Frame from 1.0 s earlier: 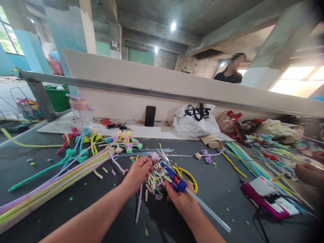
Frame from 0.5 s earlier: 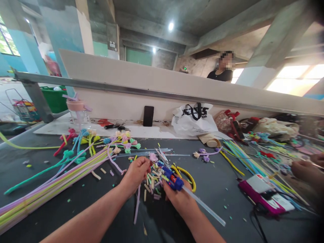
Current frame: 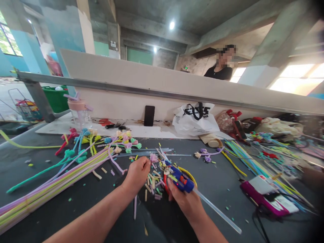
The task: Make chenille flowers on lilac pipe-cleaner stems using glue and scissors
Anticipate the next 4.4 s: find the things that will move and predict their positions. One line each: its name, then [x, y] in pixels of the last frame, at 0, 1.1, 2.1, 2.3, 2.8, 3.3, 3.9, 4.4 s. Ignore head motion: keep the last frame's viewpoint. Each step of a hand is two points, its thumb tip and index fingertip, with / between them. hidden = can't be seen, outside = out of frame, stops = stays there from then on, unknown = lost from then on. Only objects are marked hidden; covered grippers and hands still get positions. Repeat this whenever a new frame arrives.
lilac chenille flower on a pipe-cleaner stem: [153, 159] [153, 158] [153, 158] [153, 157] [147, 153] [143, 151] [146, 153] [148, 154]
blue hot glue gun: [181, 180] [175, 178] [179, 179] [180, 179] [206, 169] [207, 172] [208, 175] [208, 175]
left hand: [150, 163]/[147, 170] [148, 163]/[148, 170] [151, 164]/[149, 166] [151, 163]/[149, 166] [146, 160]/[146, 162] [142, 157]/[142, 160] [145, 159]/[145, 162] [146, 159]/[147, 163]
right hand: [168, 179]/[172, 193] [165, 180]/[167, 192] [167, 180]/[167, 192] [169, 179]/[168, 191] [201, 177]/[203, 169] unknown

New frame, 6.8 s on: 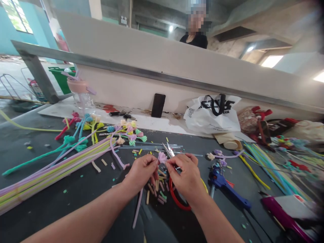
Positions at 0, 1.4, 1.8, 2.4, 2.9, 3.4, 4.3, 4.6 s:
lilac chenille flower on a pipe-cleaner stem: [162, 158] [163, 161] [162, 162] [161, 155] [161, 156] [165, 159] [166, 161] [167, 163]
left hand: [160, 162]/[158, 168] [160, 166]/[158, 175] [159, 167]/[158, 175] [160, 158]/[157, 164] [160, 161]/[157, 167] [165, 164]/[160, 172] [162, 165]/[161, 172] [165, 167]/[161, 176]
right hand: [168, 164]/[167, 168] [168, 164]/[168, 171] [168, 165]/[169, 170] [172, 161]/[169, 160] [172, 165]/[172, 153] [171, 164]/[167, 166] [171, 169]/[170, 153] [172, 170]/[168, 155]

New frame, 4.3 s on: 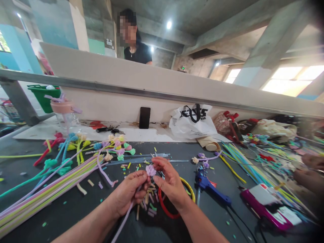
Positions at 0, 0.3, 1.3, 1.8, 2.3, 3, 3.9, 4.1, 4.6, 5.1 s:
lilac chenille flower on a pipe-cleaner stem: [150, 171] [151, 173] [150, 172] [145, 167] [141, 165] [155, 184] [159, 185] [159, 187] [146, 170] [142, 167]
left hand: [148, 176]/[147, 182] [150, 176]/[147, 186] [147, 176]/[144, 184] [142, 170]/[140, 179] [138, 169]/[136, 176] [152, 190]/[149, 197] [152, 194]/[146, 202] [153, 195]/[146, 204] [143, 174]/[142, 181] [139, 171]/[138, 177]
right hand: [155, 178]/[153, 163] [156, 178]/[152, 165] [157, 174]/[154, 163] [158, 172]/[156, 163] [158, 168]/[154, 164] [160, 192]/[151, 177] [160, 191]/[154, 184] [160, 192]/[154, 185] [164, 182]/[159, 175] [160, 184]/[153, 184]

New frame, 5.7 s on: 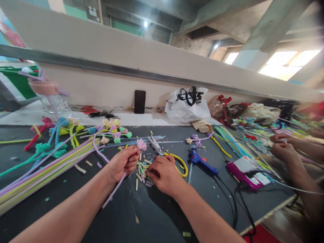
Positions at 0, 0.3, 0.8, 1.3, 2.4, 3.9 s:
lilac chenille flower on a pipe-cleaner stem: [141, 144] [141, 145] [134, 141] [136, 142] [142, 149] [140, 142]
blue hot glue gun: [199, 161] [199, 161] [199, 161] [199, 161] hidden [158, 171]
left hand: [138, 149]/[137, 155] [138, 148]/[137, 155] [132, 143]/[131, 149] [134, 146]/[133, 152] [139, 154]/[136, 160] [137, 147]/[137, 152]
right hand: [149, 172]/[150, 175] [152, 168]/[151, 172] [153, 166]/[149, 167] [153, 167]/[150, 170] [188, 166]/[181, 163] [157, 173]/[155, 168]

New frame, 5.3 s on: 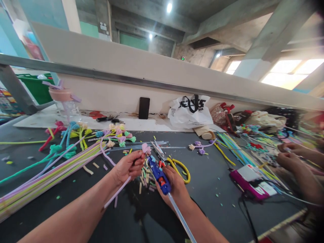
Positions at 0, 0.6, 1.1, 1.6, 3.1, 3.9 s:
lilac chenille flower on a pipe-cleaner stem: [146, 148] [144, 149] [145, 149] [140, 146] [147, 150] [151, 155]
blue hot glue gun: [159, 175] [185, 160] [192, 168] [198, 171] stops
left hand: [143, 153]/[141, 158] [141, 153]/[140, 157] [141, 153]/[140, 159] [137, 150]/[137, 154] [143, 153]/[142, 158] [148, 160]/[145, 164]
right hand: [160, 179]/[160, 182] [187, 169]/[187, 161] [195, 167]/[190, 161] [156, 175]/[153, 177] [157, 160]/[153, 163] [157, 158]/[154, 162]

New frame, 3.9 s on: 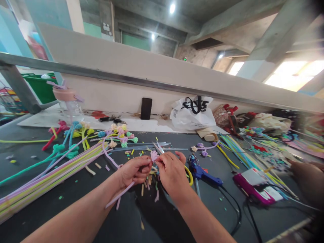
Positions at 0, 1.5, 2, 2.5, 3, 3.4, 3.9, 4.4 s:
lilac chenille flower on a pipe-cleaner stem: [154, 157] [158, 158] [160, 159] [163, 157] [154, 163] [153, 165] [155, 166] [169, 162]
left hand: [151, 162]/[148, 166] [154, 166]/[158, 171] [155, 170]/[159, 173] [161, 168]/[159, 161] [158, 166]/[156, 161] [156, 167]/[155, 163] [160, 169]/[158, 164] [163, 174]/[163, 173]
right hand: [161, 160]/[157, 164] [156, 163]/[152, 157] [157, 165]/[156, 159] [165, 162]/[164, 167] [162, 168]/[157, 171] [156, 169]/[157, 172] [160, 169]/[162, 172] [173, 166]/[169, 166]

